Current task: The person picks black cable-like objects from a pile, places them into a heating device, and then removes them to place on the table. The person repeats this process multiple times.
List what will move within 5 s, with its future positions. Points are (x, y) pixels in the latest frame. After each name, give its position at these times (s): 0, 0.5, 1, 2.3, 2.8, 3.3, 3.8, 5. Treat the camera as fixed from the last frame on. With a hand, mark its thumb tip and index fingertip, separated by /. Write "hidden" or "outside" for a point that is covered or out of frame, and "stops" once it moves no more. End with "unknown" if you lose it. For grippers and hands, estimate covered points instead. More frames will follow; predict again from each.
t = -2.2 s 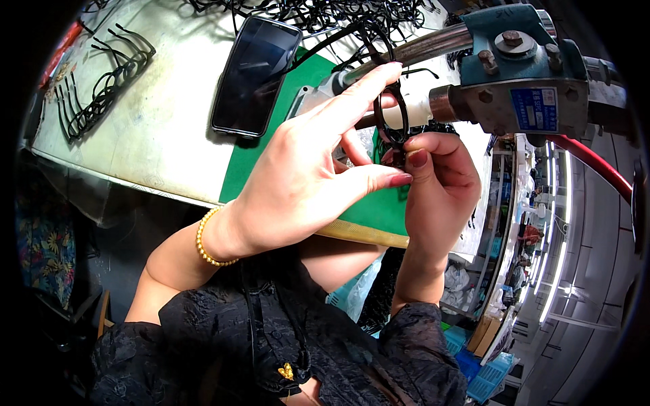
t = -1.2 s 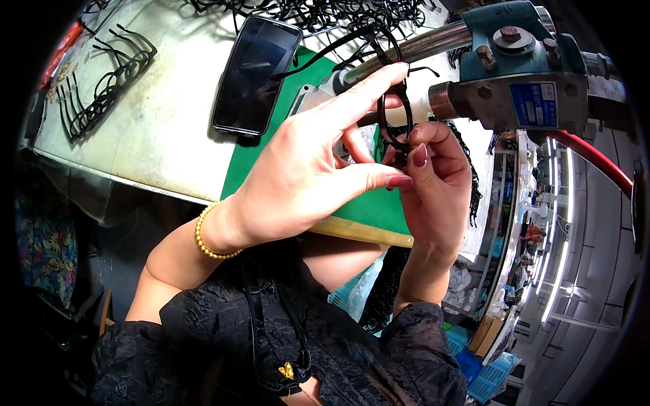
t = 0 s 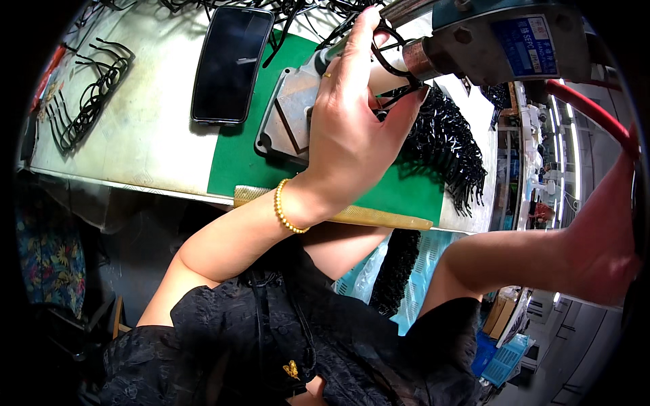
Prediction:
black eyeglass frame: (378, 30) (361, 11) (114, 74) hidden hidden hidden hidden hidden
black eyeglass frame: hidden hidden hidden hidden hidden (134, 71) (266, 130) (341, 185)
left hand: (416, 97)/(369, 16) (359, 97)/(327, 14) (130, 83)/(116, 73) outside unknown

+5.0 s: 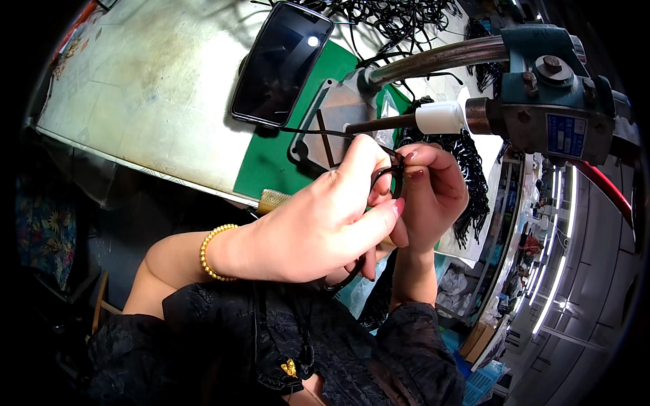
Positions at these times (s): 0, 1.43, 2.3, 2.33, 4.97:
black eyeglass frame: (378, 208) (434, 113) (413, 111) (417, 105) (402, 56)
left hand: (396, 206)/(386, 188) (455, 139)/(432, 75) (406, 194)/(403, 67) (405, 191)/(409, 72) (420, 132)/(395, 31)
right hand: (400, 162)/(406, 157) (579, 220)/(594, 196) (353, 198)/(359, 195) (352, 198)/(358, 196) unknown

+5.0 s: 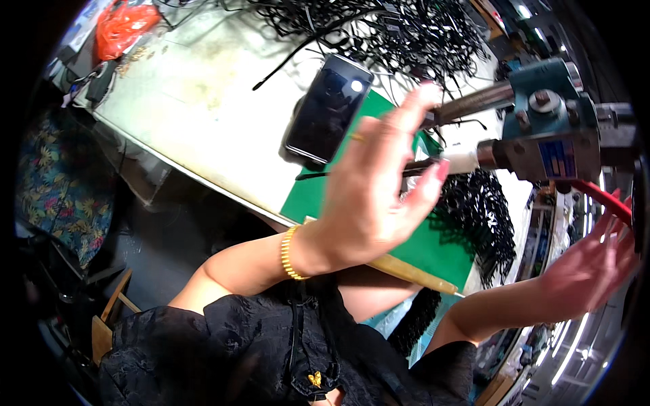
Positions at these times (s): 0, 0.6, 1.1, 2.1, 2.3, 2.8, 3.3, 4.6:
black eyeglass frame: (427, 107) (241, 78) stops
black eyeglass frame: hidden hidden hidden (387, 249) (401, 244) (407, 242) (418, 241) (420, 241)
left hand: (441, 170)/(420, 86) (374, 42)/(366, 27) unknown

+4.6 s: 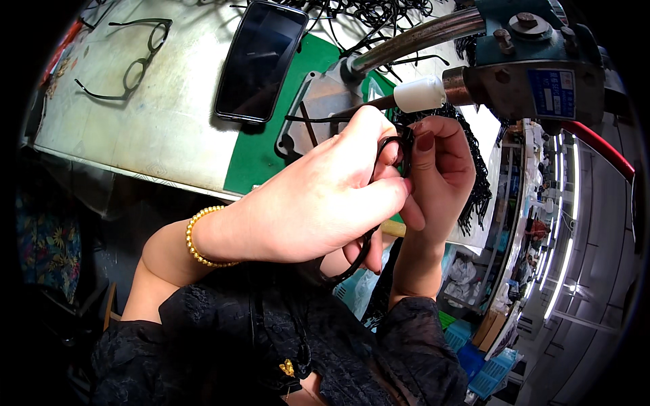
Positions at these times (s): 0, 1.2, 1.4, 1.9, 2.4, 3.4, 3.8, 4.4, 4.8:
black eyeglass frame: (384, 198) (412, 103) (239, 95) (333, 101) (308, 101) (327, 105) (383, 76) (388, 67) (403, 53)
left hand: (404, 185)/(388, 168) (430, 124)/(414, 60) (237, 35)/(264, 11) (315, 111)/(331, 61) (321, 141)/(325, 60) (366, 176)/(335, 53) (367, 179)/(381, 71) (373, 165)/(386, 65) (401, 149)/(401, 46)

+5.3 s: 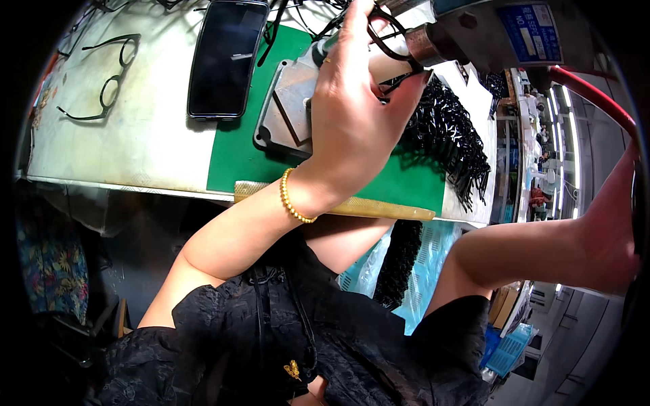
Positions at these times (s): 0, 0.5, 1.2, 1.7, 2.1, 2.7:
black eyeglass frame: (381, 25) (254, 42) hidden hidden hidden hidden
red press lever: (587, 76) (556, 43) stops
white paper sheet: (469, 99) (469, 99) (469, 99) (469, 99) (459, 99) (459, 88)
left hand: (404, 88)/(363, 14) (283, 57)/outside (120, 132)/(122, 120) (318, 198)/(314, 193) (318, 204)/(319, 201) (328, 201)/(332, 198)

